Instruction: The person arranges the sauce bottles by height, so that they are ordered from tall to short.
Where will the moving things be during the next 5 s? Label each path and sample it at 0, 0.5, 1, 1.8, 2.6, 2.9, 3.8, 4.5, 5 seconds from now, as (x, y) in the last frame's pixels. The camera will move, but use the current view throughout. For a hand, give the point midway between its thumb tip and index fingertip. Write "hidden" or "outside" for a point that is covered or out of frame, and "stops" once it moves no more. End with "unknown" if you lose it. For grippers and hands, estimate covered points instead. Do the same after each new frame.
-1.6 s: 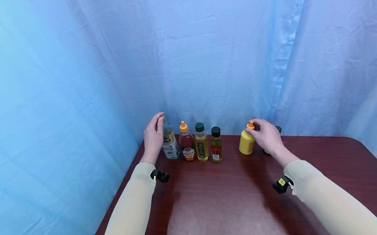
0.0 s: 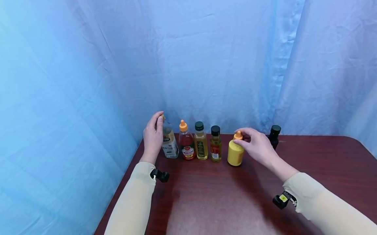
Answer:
right hand: (237, 137) (235, 138) (233, 137) (233, 137) (233, 137) (233, 136) (248, 123) (268, 120) (271, 124)

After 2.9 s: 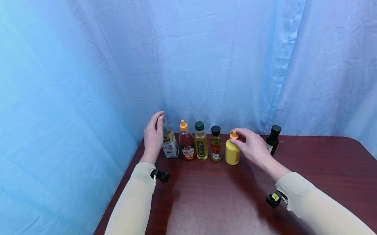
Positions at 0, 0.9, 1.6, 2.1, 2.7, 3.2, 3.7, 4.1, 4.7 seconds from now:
small dark bottle with white label: (272, 142) (272, 142) (272, 142) (272, 142) (271, 142) (271, 142) (268, 144) (264, 148) (261, 151)
right hand: (233, 136) (248, 123) (268, 120) (272, 125) (273, 128) (274, 129) (269, 131) (265, 135) (262, 138)

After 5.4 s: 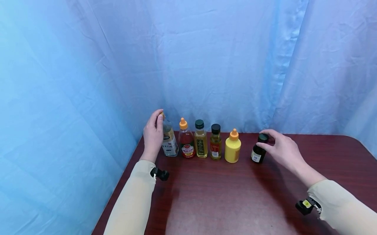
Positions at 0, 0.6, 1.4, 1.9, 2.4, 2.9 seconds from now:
small dark bottle with white label: (259, 150) (257, 151) (257, 151) (257, 151) (252, 152) (251, 151)
right hand: (260, 138) (258, 140) (258, 139) (258, 139) (253, 140) (251, 140)

